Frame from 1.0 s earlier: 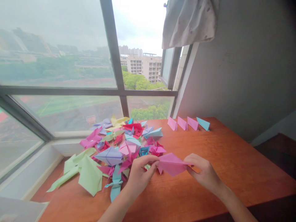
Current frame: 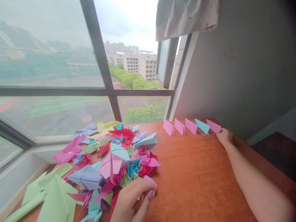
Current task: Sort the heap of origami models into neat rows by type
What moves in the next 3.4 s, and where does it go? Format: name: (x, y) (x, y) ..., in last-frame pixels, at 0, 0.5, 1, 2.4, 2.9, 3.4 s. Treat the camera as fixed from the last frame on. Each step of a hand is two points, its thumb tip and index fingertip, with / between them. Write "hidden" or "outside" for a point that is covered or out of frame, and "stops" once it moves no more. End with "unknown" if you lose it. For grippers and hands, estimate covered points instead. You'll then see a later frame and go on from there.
light blue paper airplane: (148, 141) (148, 141) (148, 141) (150, 141) (166, 176) (174, 195)
left hand: (151, 192)/(157, 195) (151, 193)/(158, 196) (150, 193)/(157, 194) (145, 189)/(154, 183) (143, 184)/(142, 163) (150, 192)/(154, 191)
right hand: (218, 134)/(217, 132) (216, 131)/(215, 131) (205, 132)/(205, 129) (158, 143)/(156, 141) (169, 166)/(166, 162) (169, 180)/(167, 178)

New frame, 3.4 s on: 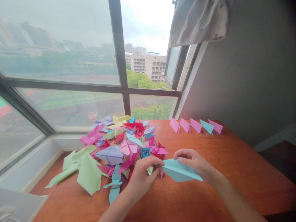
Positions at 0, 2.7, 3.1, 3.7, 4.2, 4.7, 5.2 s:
light blue paper airplane: (180, 170) (222, 124) stops
right hand: (177, 161)/(174, 161) (228, 131)/(229, 132) (230, 131)/(230, 129) (182, 135)/(180, 135) (167, 146)/(164, 147) (170, 144)/(167, 145) (169, 145)/(167, 145)

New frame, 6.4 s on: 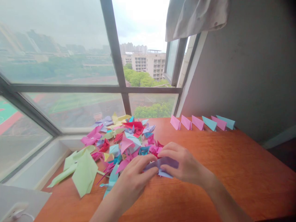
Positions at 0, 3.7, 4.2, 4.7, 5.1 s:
lavender paper airplane: (163, 166) (180, 121) stops
pink paper airplane: (126, 143) (126, 143) (124, 144) (150, 145) (165, 168)
right hand: (163, 166)/(159, 160) (176, 129)/(175, 124) (133, 152)/(122, 151) (166, 144)/(163, 143) (181, 164)/(179, 164)

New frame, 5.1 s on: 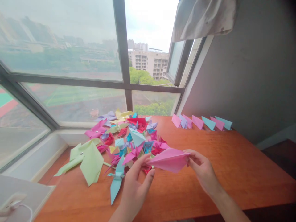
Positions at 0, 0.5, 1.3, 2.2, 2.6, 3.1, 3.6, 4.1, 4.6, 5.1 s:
pink paper airplane: (170, 160) (165, 161) (193, 139) (194, 121) stops
light green paper airplane: (92, 163) (92, 163) (92, 163) (92, 163) (92, 163) (92, 163) (95, 158) (92, 155) (147, 146) (166, 158)
left hand: (152, 169)/(150, 158) (158, 168)/(162, 167) (157, 164)/(160, 156) (159, 173)/(166, 166) (159, 173)/(166, 165) (143, 164)/(148, 157) (100, 159)/(93, 153) (86, 162)/(89, 155) (144, 160)/(146, 147) (153, 163)/(158, 155)
right hand: (185, 157)/(182, 157) (172, 170)/(166, 163) (202, 146)/(201, 147) (197, 125)/(198, 127) (200, 126)/(199, 126) (183, 146)/(182, 148) (182, 148)/(181, 150) (182, 147)/(181, 150) (168, 165)/(163, 154) (177, 156)/(174, 157)

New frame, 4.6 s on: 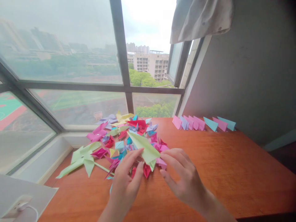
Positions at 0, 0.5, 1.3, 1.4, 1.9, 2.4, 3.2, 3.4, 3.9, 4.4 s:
light green paper airplane: (145, 149) (164, 161) (163, 164) (163, 163) (169, 163) (214, 123) (208, 122) (206, 122) stops
left hand: (142, 163)/(144, 150) (151, 167)/(156, 158) (151, 169)/(156, 168) (155, 171)/(160, 170) (153, 166)/(155, 164) (166, 179)/(170, 171) (170, 188)/(176, 181) (170, 188)/(176, 182) (166, 184)/(173, 177) (147, 187)/(154, 181)
right hand: (166, 169)/(160, 158) (176, 159)/(172, 160) (172, 169)/(166, 163) (166, 171)/(159, 169) (182, 163)/(181, 167) (219, 135)/(220, 136) (210, 129)/(211, 128) (209, 129)/(210, 129) (201, 134)/(200, 134) (179, 143)/(177, 143)

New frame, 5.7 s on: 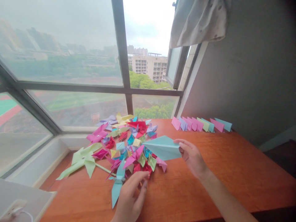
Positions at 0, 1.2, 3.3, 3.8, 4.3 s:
light blue paper airplane: (163, 148) (169, 177) (213, 124) stops
left hand: (145, 183)/(150, 176) (162, 180)/(166, 180) unknown
right hand: (180, 143)/(174, 143) (170, 182)/(168, 181) (225, 127)/(223, 127) (173, 119)/(170, 119) unknown

